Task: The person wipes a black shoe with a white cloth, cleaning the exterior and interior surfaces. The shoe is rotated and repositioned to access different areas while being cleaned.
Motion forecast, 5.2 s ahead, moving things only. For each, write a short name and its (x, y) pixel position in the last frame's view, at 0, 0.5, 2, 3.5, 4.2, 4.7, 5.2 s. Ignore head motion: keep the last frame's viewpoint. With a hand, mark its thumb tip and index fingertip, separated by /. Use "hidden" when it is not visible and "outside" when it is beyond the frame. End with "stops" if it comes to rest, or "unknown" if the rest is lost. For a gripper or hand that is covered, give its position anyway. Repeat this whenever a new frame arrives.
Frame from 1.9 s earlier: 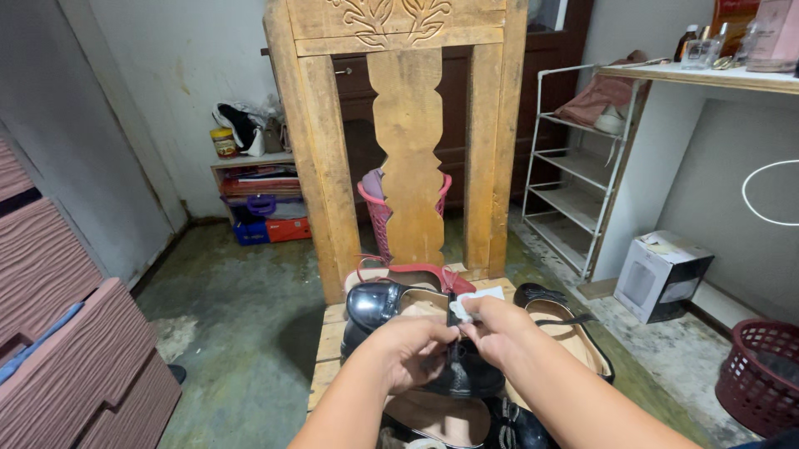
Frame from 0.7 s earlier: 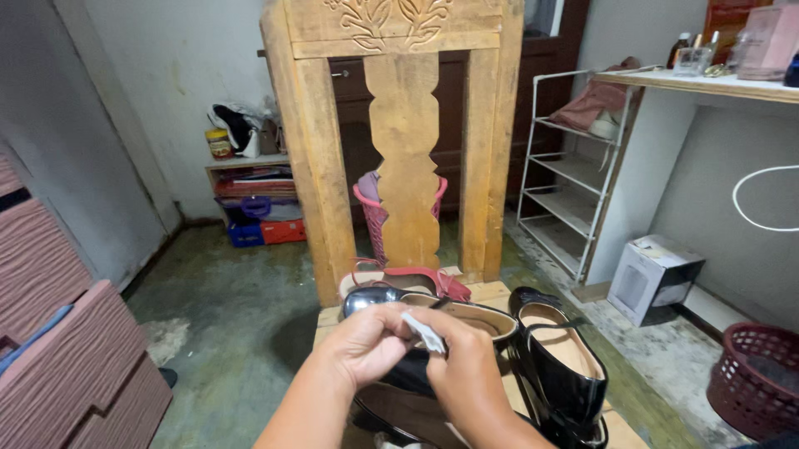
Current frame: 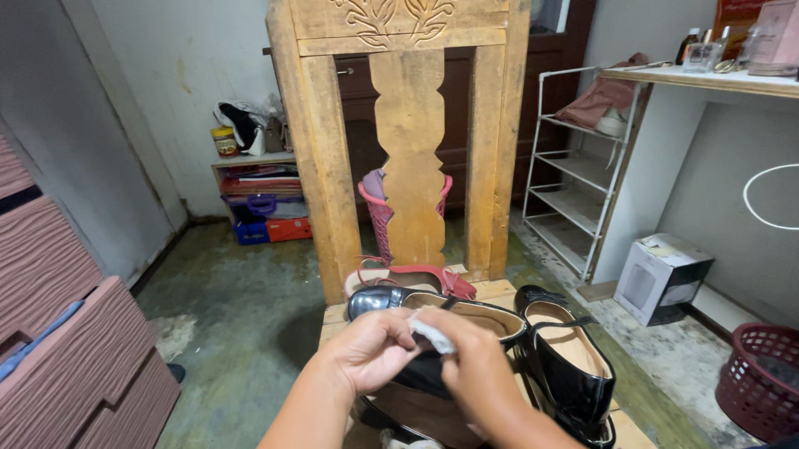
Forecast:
black patent strap shoe: (434, 329) (432, 329) (434, 345) (433, 329) (437, 334) (436, 343) (434, 347)
small white cloth: (431, 334) (424, 351) (458, 313) (431, 347) (438, 326) (474, 327) (477, 322)
left hand: (409, 342)/(434, 313) (406, 342)/(427, 317) (412, 348)/(441, 319) (412, 338)/(428, 312) (398, 284)/(421, 296) (434, 333)/(439, 334) (404, 316)/(410, 318)
right hand: (449, 350)/(426, 315) (449, 371)/(418, 330) (469, 327)/(443, 299) (446, 362)/(419, 326) (451, 344)/(430, 310) (477, 339)/(469, 316) (483, 336)/(474, 313)

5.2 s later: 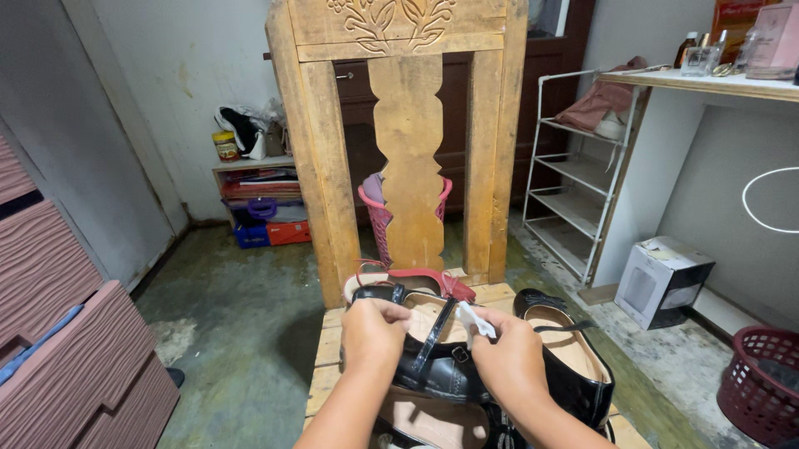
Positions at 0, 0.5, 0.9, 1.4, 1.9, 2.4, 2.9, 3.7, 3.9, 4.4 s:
small white cloth: (474, 321) (468, 323) (476, 307) (424, 291) (449, 311) (466, 329) (449, 312) (430, 305) (441, 310) (431, 304)
left hand: (402, 315)/(408, 317) (406, 297)/(341, 286) (405, 308)/(368, 265) (424, 329)/(387, 273) (426, 337)/(387, 287) (421, 351)/(395, 293) (421, 359)/(392, 304) (420, 353)/(383, 305) (421, 355)/(382, 305) (424, 348)/(384, 302)
right hand: (480, 334)/(471, 312) (470, 335)/(465, 320) (476, 315)/(474, 299) (437, 301)/(424, 276) (465, 327)/(447, 298) (480, 357)/(473, 339) (451, 320)/(451, 319) (434, 318)/(431, 316) (443, 319)/(441, 319) (435, 320)/(435, 312)

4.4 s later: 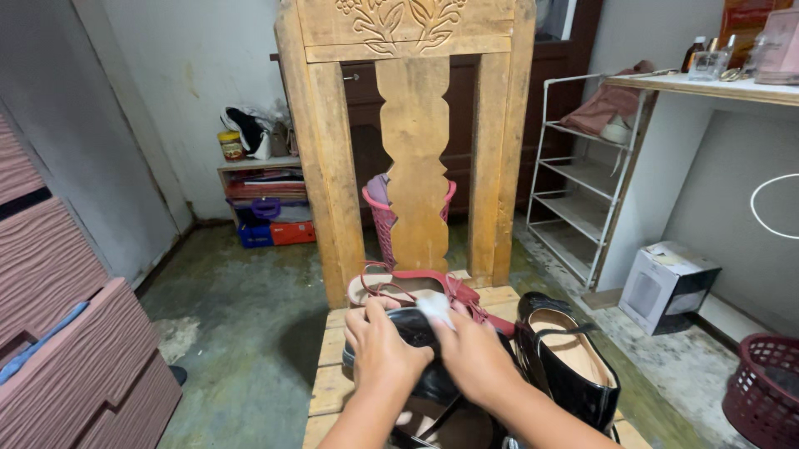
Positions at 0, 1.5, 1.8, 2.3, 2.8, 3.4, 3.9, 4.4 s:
small white cloth: (434, 307) (431, 299) (471, 321) (469, 321) (468, 321) (449, 309) stops
right hand: (439, 322)/(438, 314) (438, 318)/(432, 317) (468, 326)/(473, 337) (468, 328)/(468, 333) (469, 330)/(475, 340) (451, 317)/(451, 320) stops

